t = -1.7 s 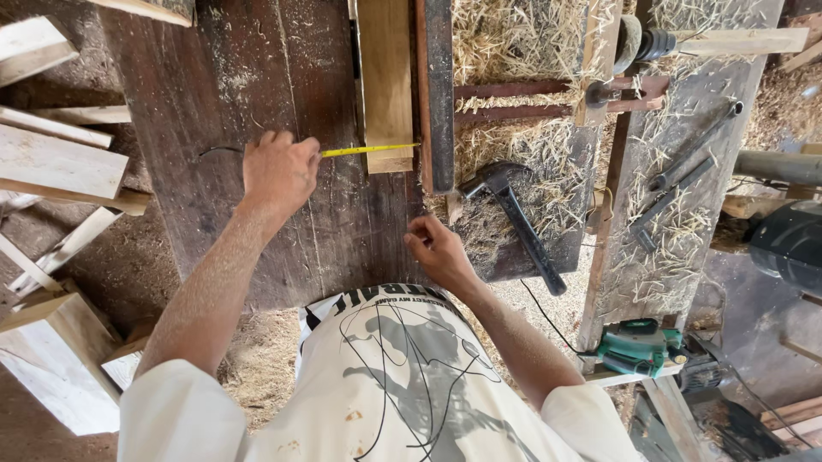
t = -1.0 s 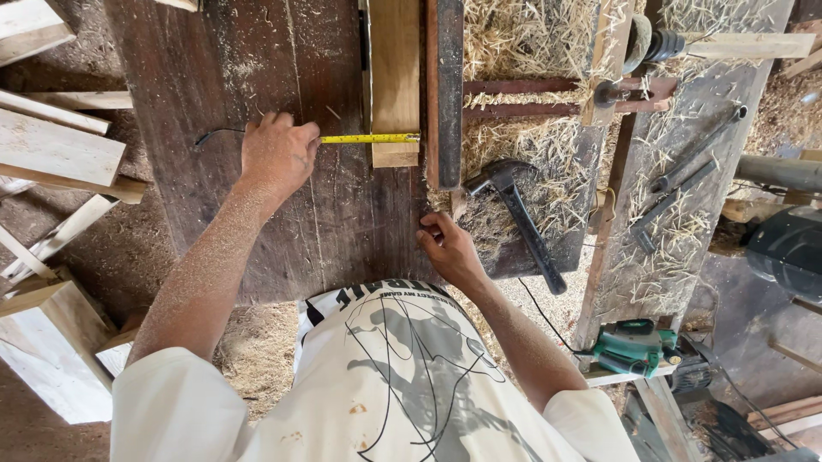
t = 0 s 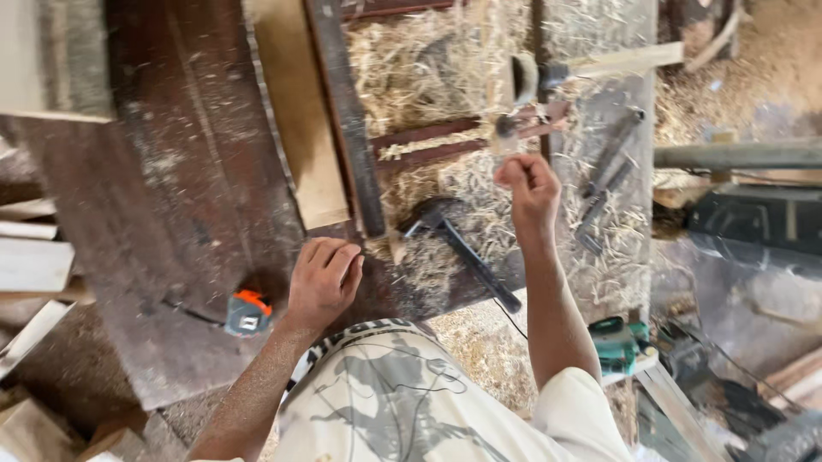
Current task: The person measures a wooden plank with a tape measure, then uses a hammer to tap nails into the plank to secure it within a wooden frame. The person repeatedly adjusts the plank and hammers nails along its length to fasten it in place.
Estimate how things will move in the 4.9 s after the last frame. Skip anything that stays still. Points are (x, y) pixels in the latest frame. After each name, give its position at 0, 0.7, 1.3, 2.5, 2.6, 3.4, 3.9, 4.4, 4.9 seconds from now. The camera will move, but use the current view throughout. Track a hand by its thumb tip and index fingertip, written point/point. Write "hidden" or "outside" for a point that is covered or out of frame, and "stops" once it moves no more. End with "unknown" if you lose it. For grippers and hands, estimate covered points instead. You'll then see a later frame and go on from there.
black claw hammer: (465, 250) (461, 249) (610, 173) (604, 149) (607, 145) (612, 69) (617, 54) (534, 153) (435, 218)
dark wooden saw fence bar: (344, 109) (343, 66) (327, 99) (343, 88) (342, 85) (345, 64) (352, 67) (340, 107) (340, 107)
left hand: (359, 259)/(355, 251) (415, 198)/(406, 204) (403, 213)/(397, 222) (427, 217)/(414, 216) (429, 219)/(415, 217) (432, 217)/(419, 211) (436, 221)/(426, 216) (312, 249)/(285, 235) (316, 247)/(282, 218)
right hand: (513, 165)/(506, 168) (443, 234)/(455, 217) (610, 136)/(608, 139) (591, 116)/(595, 110) (591, 117)/(592, 112) outside (615, 7)/(614, 5) (519, 129)/(520, 104) (420, 235)/(413, 210)

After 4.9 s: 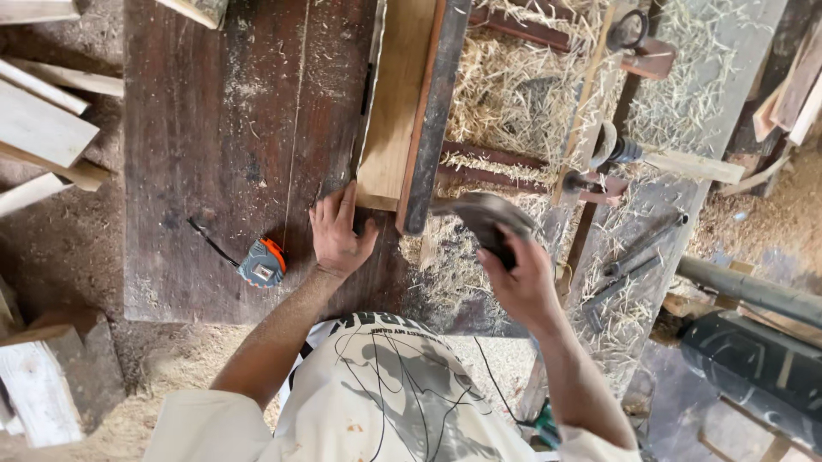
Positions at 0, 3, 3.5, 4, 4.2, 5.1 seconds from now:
black claw hammer: (498, 240) outside (529, 9) outside (518, 186) (466, 268)
light wooden plank: (397, 92) (403, 71) (405, 75) (406, 76) (405, 73) (401, 88)
left hand: (367, 221)/(350, 180) (374, 195)/(360, 169) (372, 190)/(362, 166) stops
right hand: (484, 249)/(489, 222) outside outside (483, 4)/(483, 1) (512, 142)/(511, 143) (471, 231)/(468, 232)

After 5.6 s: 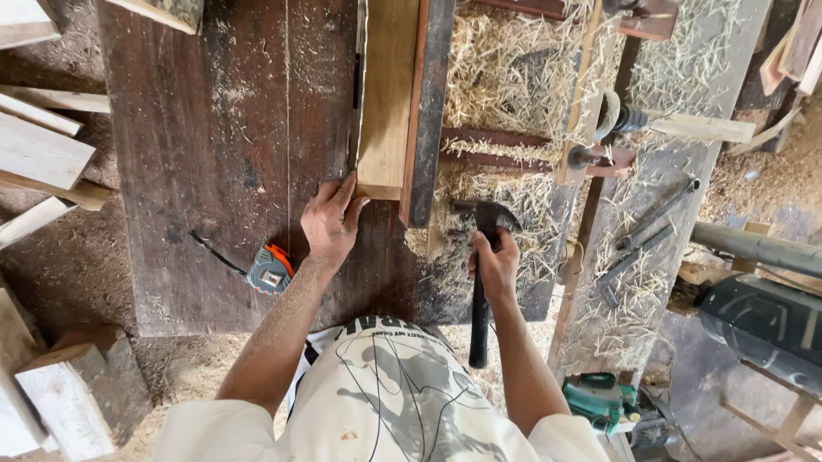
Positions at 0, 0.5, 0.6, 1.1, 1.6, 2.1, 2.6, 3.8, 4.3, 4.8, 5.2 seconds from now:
light wooden plank: (388, 87) (391, 64) (391, 64) (391, 64) (394, 62) (396, 63) (399, 48) (401, 70) (393, 73) (389, 74) (396, 67)
left hand: (367, 197)/(353, 172) (312, 137)/(320, 122) (298, 75)/(311, 67) outside outside outside outside unknown
right hand: (479, 236)/(481, 237) (476, 231)/(495, 233) (476, 231)/(495, 235) (480, 250)/(493, 246) (471, 247)/(469, 250) (400, 201)/(399, 181) (406, 191)/(406, 188) (405, 156)/(401, 152) (407, 163)/(397, 159) (402, 172)/(398, 177) (450, 172)/(444, 167)

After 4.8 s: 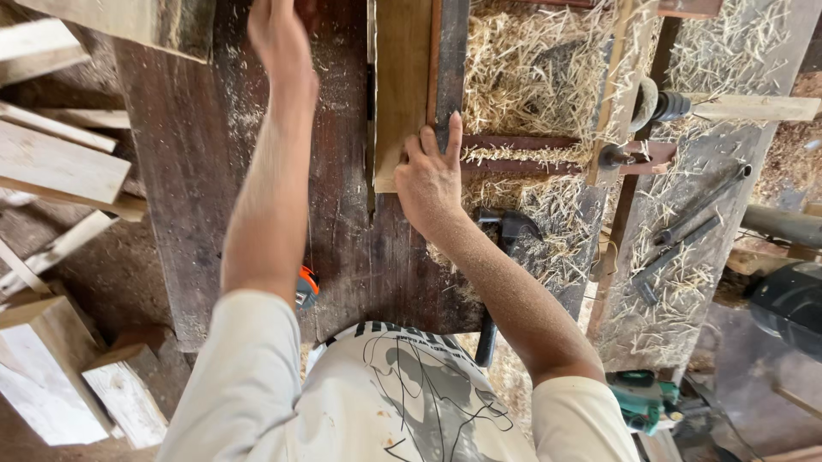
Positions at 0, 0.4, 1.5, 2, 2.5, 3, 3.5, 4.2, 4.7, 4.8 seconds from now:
black claw hammer: (498, 272) (498, 272) (555, 218) outside (573, 62) (550, 139) (533, 298) (510, 285) (504, 277) (501, 276)
light wooden plank: (402, 87) (407, 87) (410, 72) (415, 68) (413, 69) (411, 91) (411, 72) (404, 91) stops
dark wooden saw fence bar: (448, 80) (448, 80) (454, 83) (459, 84) (456, 87) (452, 109) (450, 90) (447, 106) stops
left hand: outside (383, 227)/(391, 215) (460, 248)/(425, 200) (459, 240)/(429, 201) (458, 236)/(430, 200) (456, 238)/(425, 198) stops
right hand: (421, 186)/(416, 192) (469, 192)/(462, 188) (532, 197)/(555, 181) outside unknown

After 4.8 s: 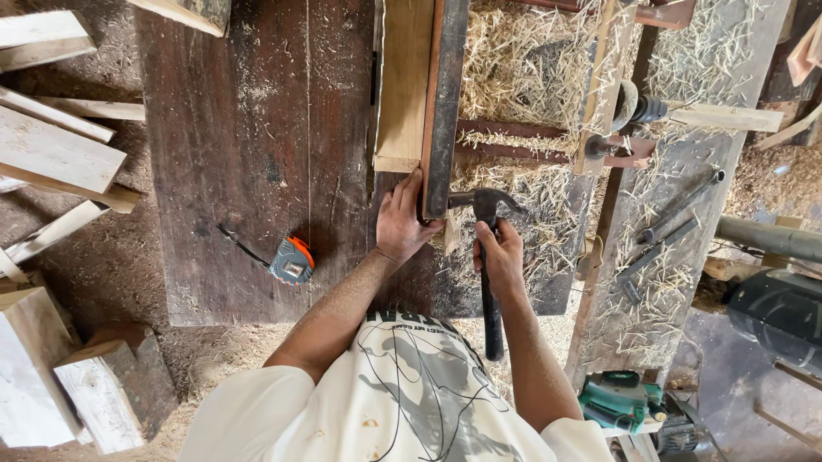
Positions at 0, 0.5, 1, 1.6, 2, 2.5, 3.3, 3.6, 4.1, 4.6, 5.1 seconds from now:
black claw hammer: (488, 262) (492, 266) (506, 271) (514, 258) (516, 261) (523, 265) stops
long metal socket wrench: (681, 207) (681, 207) (681, 207) (681, 207) (681, 207) (681, 207) (681, 207) (699, 206) (731, 217) (661, 189) (658, 172)
light wooden plank: (405, 80) (402, 81) (406, 86) (422, 72) stops
dark wooden saw fence bar: (443, 100) (441, 101) (445, 107) (455, 100) (455, 100) (455, 100) (453, 86) (439, 88) (436, 73) (445, 85) (445, 91)
left hand: (446, 218)/(416, 175) (446, 216)/(416, 177) (445, 213)/(418, 176) (403, 215)/(372, 170) (398, 214)/(374, 169) (432, 218)/(426, 184) (506, 204)/(510, 167) (510, 210)/(505, 173) (491, 211)/(486, 174) (479, 217)/(474, 181) (481, 222)/(477, 185)
right hand: (480, 225)/(480, 231) (484, 230)/(484, 235) (498, 240)/(511, 243) (502, 219)/(516, 211) (498, 224)/(512, 213) (583, 219)/(585, 216) (657, 272)/(655, 276) (678, 234)/(690, 241) (706, 246)/(704, 242) (698, 213)/(714, 227) (696, 195)/(715, 210)

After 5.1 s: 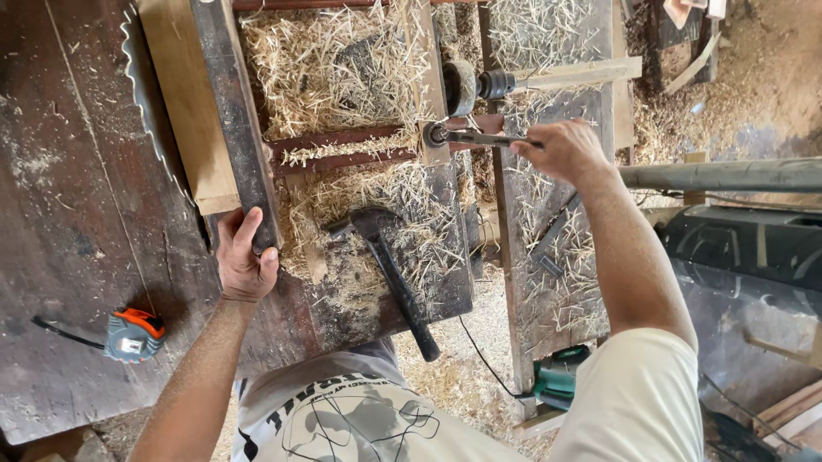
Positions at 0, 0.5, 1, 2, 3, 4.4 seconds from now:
long metal socket wrench: (491, 137) (443, 183) (395, 181) (427, 97) outside (572, 245)
dark wooden saw fence bar: (234, 115) (229, 95) (228, 87) (233, 112) (246, 85) (166, 77)
left hand: (275, 249)/(256, 212) (260, 240)/(242, 199) (255, 253)/(238, 212) (258, 254)/(238, 216) (292, 262)/(268, 223) unknown
right hand: (512, 153)/(538, 162) (439, 217)/(432, 236) (363, 196)/(349, 211) (398, 160)/(387, 149) outside (523, 269)/(520, 269)

